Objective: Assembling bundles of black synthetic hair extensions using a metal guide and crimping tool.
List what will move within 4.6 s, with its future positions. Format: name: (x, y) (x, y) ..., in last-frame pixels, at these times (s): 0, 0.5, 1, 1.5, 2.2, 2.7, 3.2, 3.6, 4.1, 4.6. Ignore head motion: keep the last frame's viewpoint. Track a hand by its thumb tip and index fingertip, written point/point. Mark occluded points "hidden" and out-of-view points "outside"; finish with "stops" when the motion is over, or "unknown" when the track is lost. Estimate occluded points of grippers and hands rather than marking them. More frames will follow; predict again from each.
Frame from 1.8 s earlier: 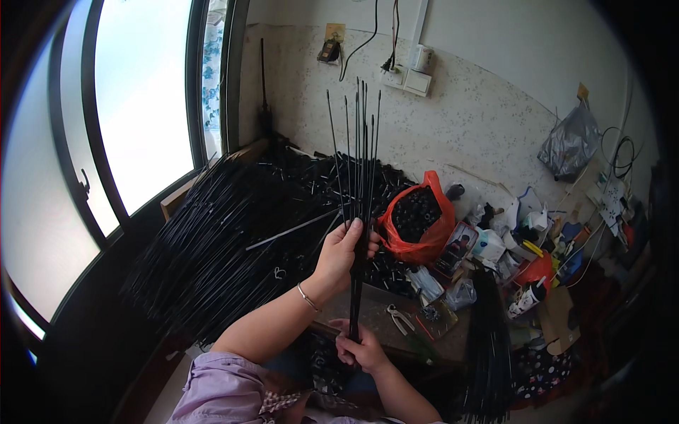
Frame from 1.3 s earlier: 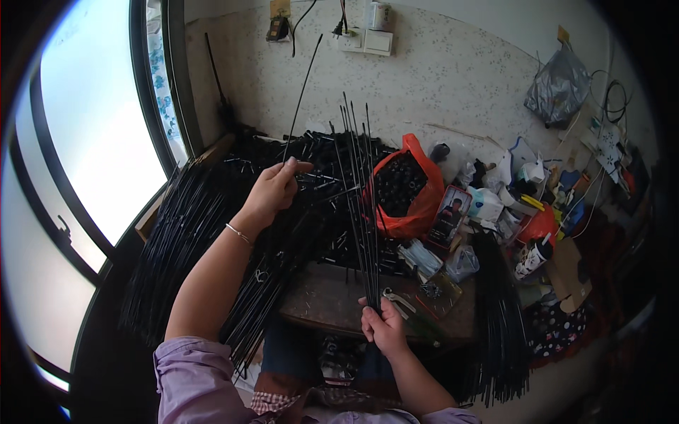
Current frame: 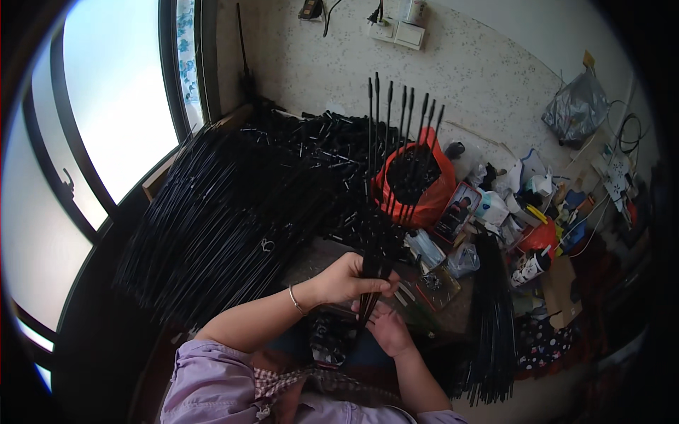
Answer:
bundle of black umbrella ribs: (377, 254) (366, 303) (367, 292) (359, 290) (359, 284) (359, 279) (366, 259) (368, 255) (363, 258) (362, 274)
thin metal tie wire: hidden hidden hidden hidden hidden hidden hidden (419, 251) (411, 253) (395, 289)
left hand: (387, 288)/(396, 281) (356, 318)/(363, 308) (351, 333)/(369, 326) (353, 330)/(368, 323) (351, 332)/(365, 325) (357, 323)/(369, 313) (382, 312)/(394, 299) (381, 304)/(392, 296) (382, 288)/(389, 279) (388, 297)/(394, 287)
right hand: (391, 308)/(368, 300) (421, 230)/(408, 231) (408, 270)/(392, 273) (390, 264)/(377, 271) (386, 253)/(375, 246) (358, 314)/(355, 303) (377, 304)/(366, 270) (419, 254)/(421, 254) (415, 255)/(414, 252) (410, 299)/(404, 288)

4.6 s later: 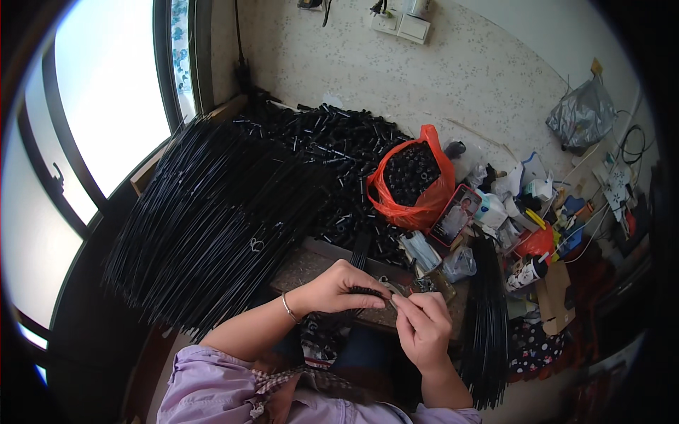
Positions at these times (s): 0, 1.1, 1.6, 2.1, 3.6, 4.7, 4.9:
bundle of black umbrella ribs: (354, 281) (341, 312) (345, 290) (343, 289) (344, 288) stops
left hand: (381, 307)/(388, 295) (334, 327)/(357, 290) (327, 325)/(350, 300) (328, 328)/(350, 300) (328, 331)/(352, 300) (329, 328)/(353, 301) (330, 325)/(354, 301)
right hand: (404, 309)/(399, 298) (354, 359)/(343, 350) (425, 255)/(426, 253) (382, 263)/(378, 259) (385, 265)/(381, 259) (384, 264)/(378, 256) (389, 268)/(383, 262)

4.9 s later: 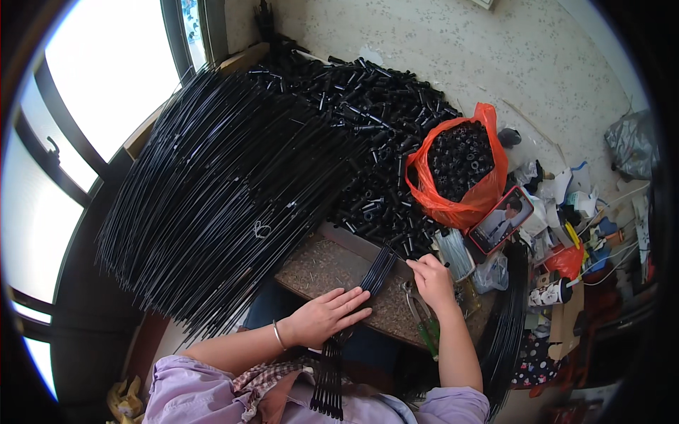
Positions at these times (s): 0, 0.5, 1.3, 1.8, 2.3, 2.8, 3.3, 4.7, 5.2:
bundle of black umbrella ribs: (367, 289) (366, 289) (365, 287) (369, 285) (362, 298) (360, 299) (362, 299) (361, 339) (441, 278)
right hand: (417, 270)/(411, 262) (415, 269)/(408, 262) (412, 258)/(407, 255) (405, 247)/(412, 237) (457, 251)/(460, 251) (419, 257)/(417, 251) (406, 262)/(402, 259) outside/(381, 412) (404, 406)/(393, 361)

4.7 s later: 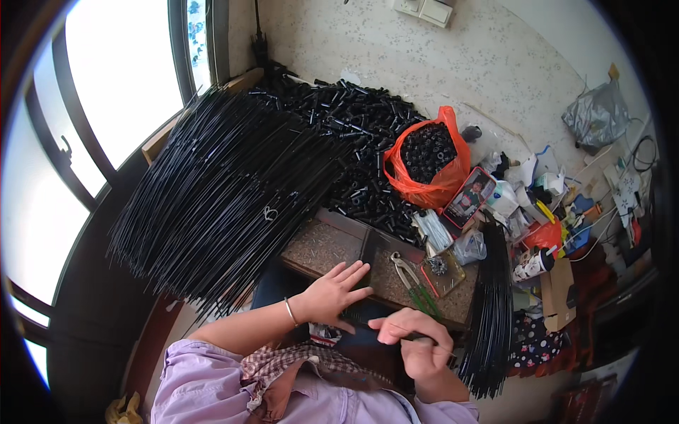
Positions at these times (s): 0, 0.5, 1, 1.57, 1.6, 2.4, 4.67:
bundle of black umbrella ribs: (363, 286) (419, 223) (439, 269) (374, 305) (359, 311) (355, 306) (337, 337)
left hand: (356, 326)/(368, 289) (381, 277)/(377, 275) (391, 301)/(411, 308) (394, 263)/(402, 258) (394, 262)/(405, 254) (366, 215)/(362, 213) (346, 282)/(350, 274)
right hand: (415, 339)/(390, 328) (410, 325)/(393, 292) (500, 250)/(482, 239) (371, 283)/(363, 279) (373, 282)/(364, 279) (371, 276)/(363, 275) (363, 289)/(366, 286)

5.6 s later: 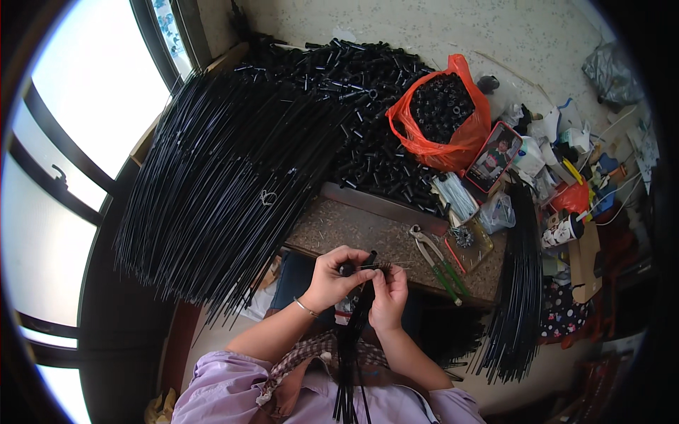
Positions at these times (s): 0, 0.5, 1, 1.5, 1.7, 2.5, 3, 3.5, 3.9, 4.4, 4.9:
bundle of black umbrella ribs: (354, 323) (353, 326) (353, 336) (350, 328) (351, 327) (356, 325) (350, 329) stops
thin metal tie wire: (386, 265) (378, 267) (379, 275) (370, 274) (369, 272) hidden hidden hidden hidden hidden hidden
black plastic umbrella runner: (347, 269) (336, 259) (338, 265) (334, 264) (332, 264) (374, 249) (369, 251) (354, 262) (356, 257) (363, 259) (372, 265)
left hand: (371, 275)/(366, 258) (362, 271)/(363, 262) (364, 279)/(364, 266) (358, 279)/(361, 270) (354, 279)/(358, 272) (381, 257)/(386, 247) (371, 267)/(363, 251) (362, 274)/(355, 262) (362, 271)/(354, 263) (361, 274)/(346, 269) (360, 309)/(368, 274)
right hand: (376, 273)/(381, 268) (371, 273)/(370, 274) (372, 281)/(373, 284) (370, 278)/(365, 278) (367, 283)/(352, 278) (371, 285)/(368, 288) (367, 283)/(361, 281) (360, 291)/(356, 292) (359, 295)/(351, 287) (360, 291)/(352, 285) (370, 292)/(364, 283)

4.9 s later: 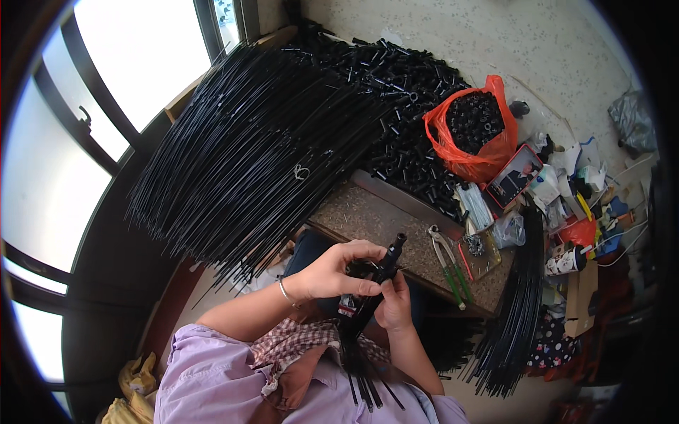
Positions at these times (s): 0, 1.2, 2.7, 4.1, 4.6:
bundle of black umbrella ribs: (361, 316) (375, 292) (355, 288) (363, 274) (386, 259)
thin metal tie wire: hidden (402, 287) (379, 279) (382, 272) (406, 262)
black plastic umbrella runner: (394, 251) (406, 256) (376, 259) (379, 244) (399, 240)
left hand: (377, 291)/(389, 258) (398, 284)/(398, 265) (371, 277)/(373, 256) (377, 282)/(384, 258) (397, 270)/(400, 253)
right hand: (386, 279)/(380, 269) (387, 281)/(391, 275) (370, 282)/(375, 278) (368, 277)/(384, 272) (398, 269)/(414, 259)

